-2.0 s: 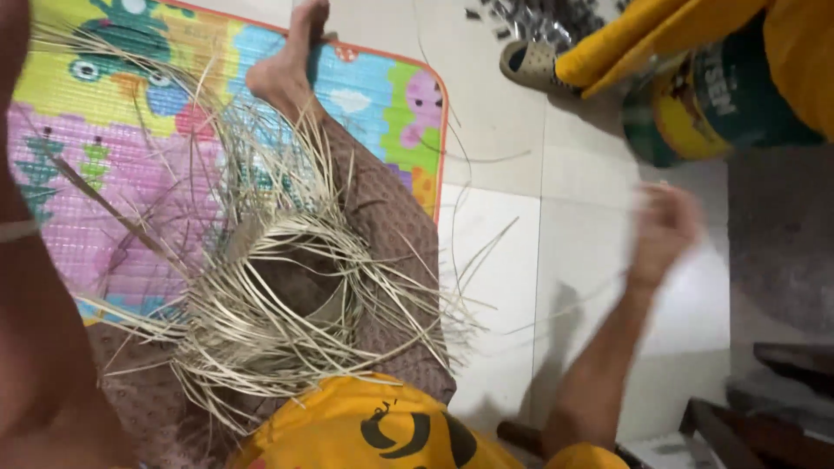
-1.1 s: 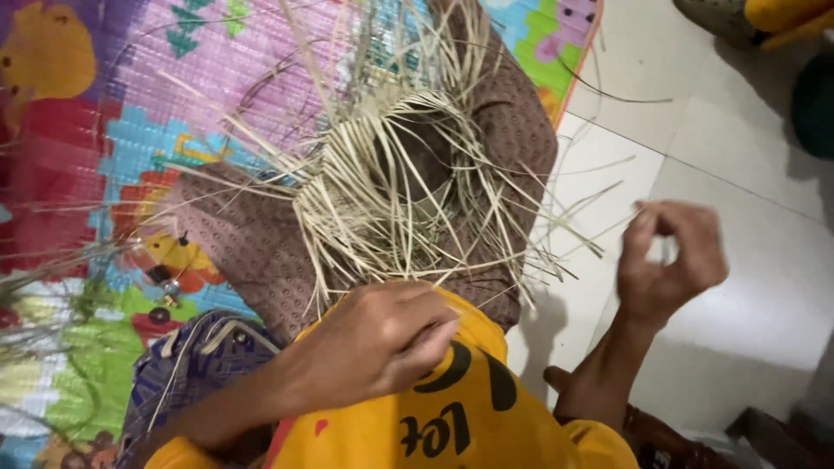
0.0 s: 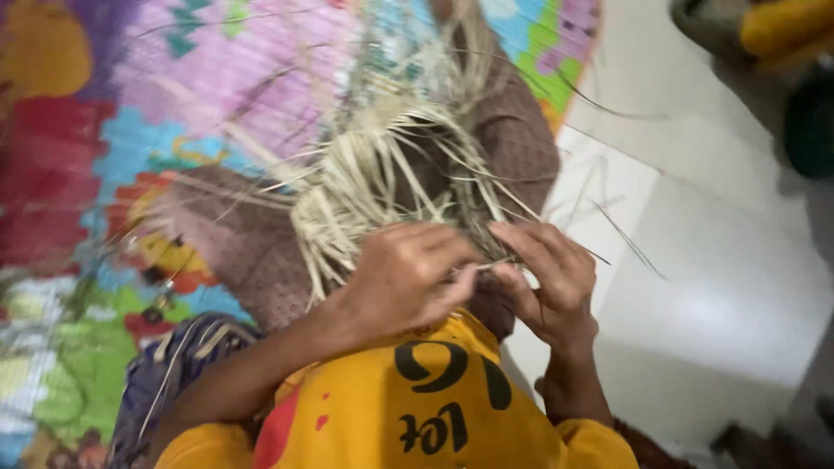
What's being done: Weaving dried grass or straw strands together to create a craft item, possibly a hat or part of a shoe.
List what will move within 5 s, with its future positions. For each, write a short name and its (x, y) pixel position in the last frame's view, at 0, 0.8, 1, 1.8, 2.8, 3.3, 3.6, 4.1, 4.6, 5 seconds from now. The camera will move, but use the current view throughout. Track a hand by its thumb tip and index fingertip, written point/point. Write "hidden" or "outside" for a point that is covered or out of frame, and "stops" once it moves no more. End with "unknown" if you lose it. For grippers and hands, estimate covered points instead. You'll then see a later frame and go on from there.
single straw strand: (485, 266) (676, 280) (678, 248) (504, 118) (582, 204) (436, 222) (413, 220) (456, 141) (434, 132) (427, 130)
left hand: (468, 265)/(465, 262) outside/(2, 141) (201, 153)/(190, 138) (291, 20)/(300, 34) (198, 156)/(221, 159) (394, 225)/(392, 233) (407, 229)/(400, 228) (332, 137)/(337, 136) (376, 138)/(374, 143) (368, 148)/(363, 158)
right hand: (494, 266)/(500, 231) (714, 331)/(707, 332) (761, 264)/(750, 272) (520, 178)/(510, 167) (696, 214)/(684, 209) (501, 212)/(525, 183) (427, 225)/(420, 215) (549, 159)/(556, 140) (377, 219)/(382, 205) (409, 176)/(427, 137)

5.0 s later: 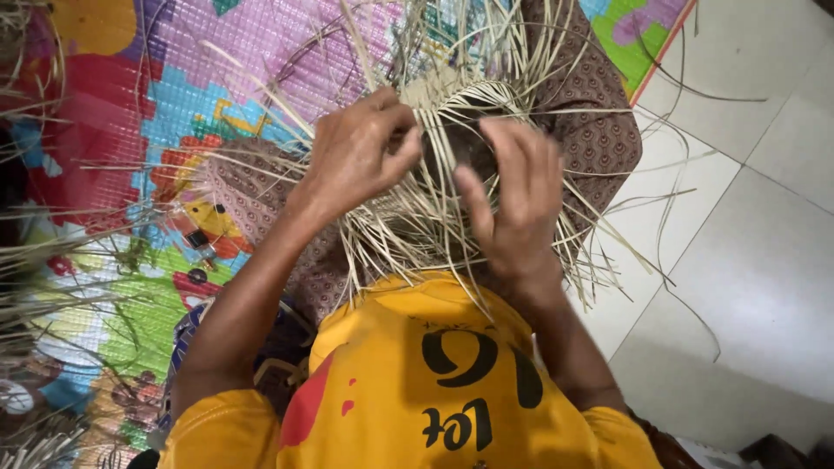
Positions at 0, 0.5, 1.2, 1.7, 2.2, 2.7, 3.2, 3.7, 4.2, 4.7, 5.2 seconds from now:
partly woven straw basket: (437, 163) (427, 162) (419, 167) (407, 171) (413, 174) (412, 172) (409, 172) (411, 175) (417, 170) stops
single straw strand: (476, 113) (408, 102) (350, 119) (376, 93) (391, 106) (382, 112) (359, 110) (353, 125) (342, 122) (331, 126) (393, 106)
left hand: (410, 129)/(403, 139) (327, 68)/(327, 79) (210, 100)/(221, 107) (342, 93)/(347, 80) (383, 135)/(379, 132) (357, 129)/(355, 137) (295, 121)/(286, 146) (256, 140)/(275, 152) (227, 146)/(235, 172) (197, 151)/(225, 164) (391, 112)/(351, 54)
right hand: (453, 165)/(477, 124) (469, 115)/(470, 120) (464, 95)/(461, 88) (420, 99)/(414, 96) (416, 108)/(411, 105) (414, 103)/(410, 100) (429, 92)/(426, 88) (452, 93)/(453, 92) (460, 96)/(459, 97) (450, 101)/(452, 99) (443, 98)/(445, 98)

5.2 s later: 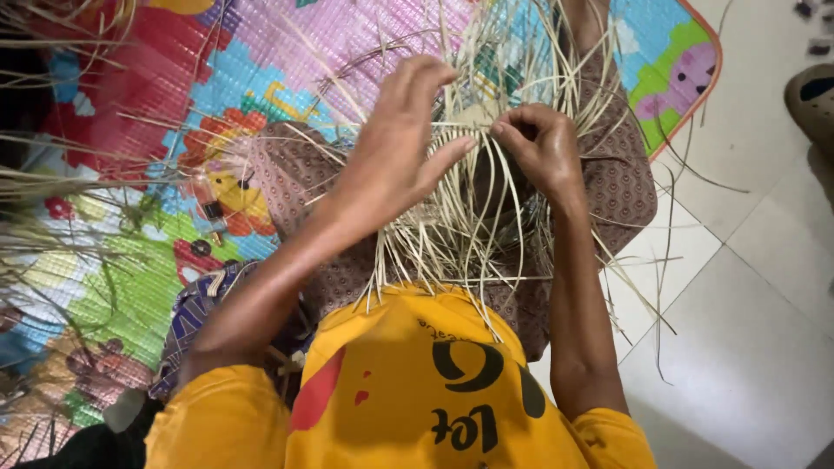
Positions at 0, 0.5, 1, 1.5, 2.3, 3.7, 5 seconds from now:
left hand: (462, 130)/(443, 70) (472, 138)/(451, 132) (472, 145)/(444, 87) (479, 137)/(448, 95) (480, 138)/(460, 89) (483, 132)/(478, 133) (503, 133)/(479, 95)
right hand: (498, 129)/(500, 129) (492, 142)/(498, 134) (495, 139)/(499, 142) (499, 146)/(504, 141) (491, 147)/(488, 133) (494, 138)/(501, 124) (504, 113)/(508, 111)

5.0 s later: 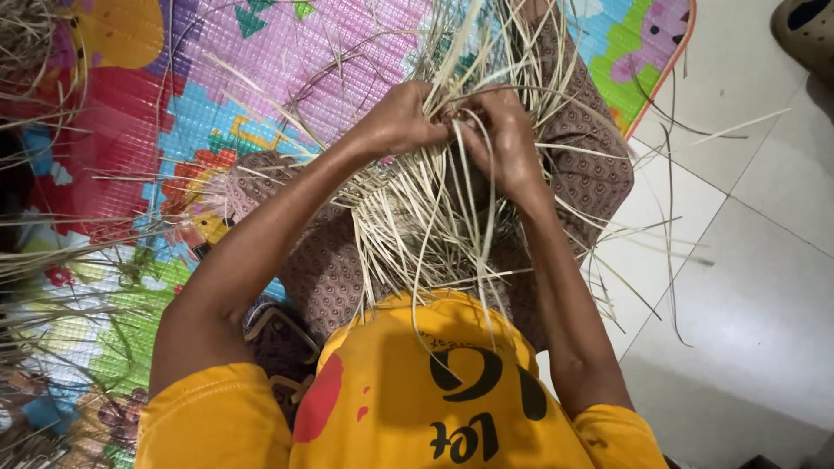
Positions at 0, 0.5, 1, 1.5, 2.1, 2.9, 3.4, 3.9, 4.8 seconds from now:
partly woven straw basket: (437, 190) (438, 187) (434, 191) (434, 196) (431, 205) (438, 205) (434, 204) (449, 210) (450, 205)
left hand: (461, 136)/(433, 101) (452, 132)/(431, 134) (448, 144)/(439, 140) (446, 136)/(439, 135) (455, 142)/(440, 137) (453, 146)/(439, 137) (445, 155)/(429, 146) (446, 144)/(430, 148) (458, 156)/(444, 148)
right hand: (458, 116)/(463, 112) (470, 119)/(464, 126) (470, 109)/(475, 109) (476, 148)/(485, 149) (431, 175)/(442, 182) (457, 182)/(463, 188) (607, 243)/(599, 266) (694, 272)/(676, 293) (789, 314)/(778, 312)

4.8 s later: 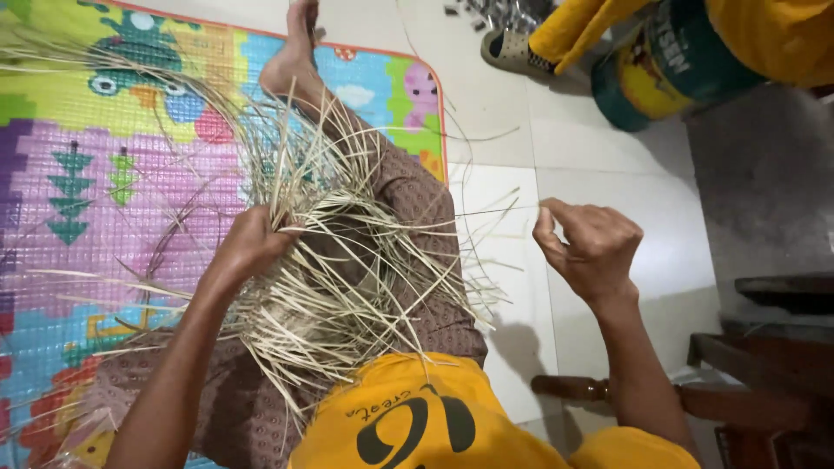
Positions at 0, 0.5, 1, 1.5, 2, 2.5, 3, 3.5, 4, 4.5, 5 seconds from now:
partly woven straw basket: (326, 280) (326, 286) (331, 279) (308, 305) (304, 305) (307, 303) (296, 304) (309, 300) stops
left hand: (307, 241)/(295, 242) (305, 241)/(296, 232) (312, 222)/(301, 212) (178, 206)/(203, 224) (268, 261)/(257, 266) (275, 264)/(256, 272) (276, 264)/(256, 275) (271, 268)/(253, 277) (270, 266)/(251, 278) (274, 265)/(257, 274) (275, 272)/(266, 275)
right hand: (555, 208)/(550, 210) (550, 191)/(547, 199) (361, 195)/(358, 204) (335, 292)/(326, 297) (309, 269)/(297, 265) (305, 258)/(296, 252) (257, 236)/(260, 241) (285, 256)/(282, 256) (274, 250)/(286, 253) (291, 247)/(271, 245) (269, 246)/(262, 249)

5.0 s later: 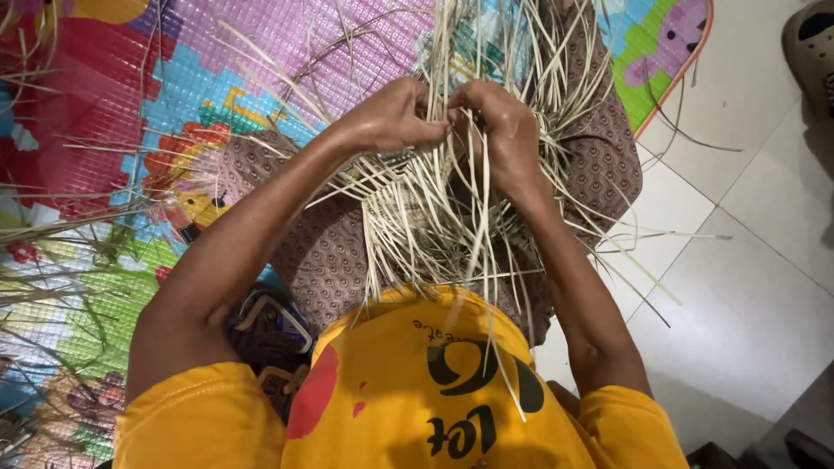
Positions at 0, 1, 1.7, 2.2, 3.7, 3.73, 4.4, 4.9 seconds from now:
left hand: (440, 136)/(431, 131) (441, 130)/(427, 129) (447, 125)/(437, 130) (459, 118)/(448, 114) (458, 120)/(447, 134) (455, 123)/(444, 136) (463, 117)/(447, 111) (430, 122)/(414, 131)
right hand: (458, 106)/(452, 105) (458, 136)/(459, 137) (465, 77)/(466, 76) (462, 118)/(465, 112) (472, 106)/(468, 105) (473, 98)/(467, 97) (427, 274)/(409, 286) (479, 171)/(466, 154)

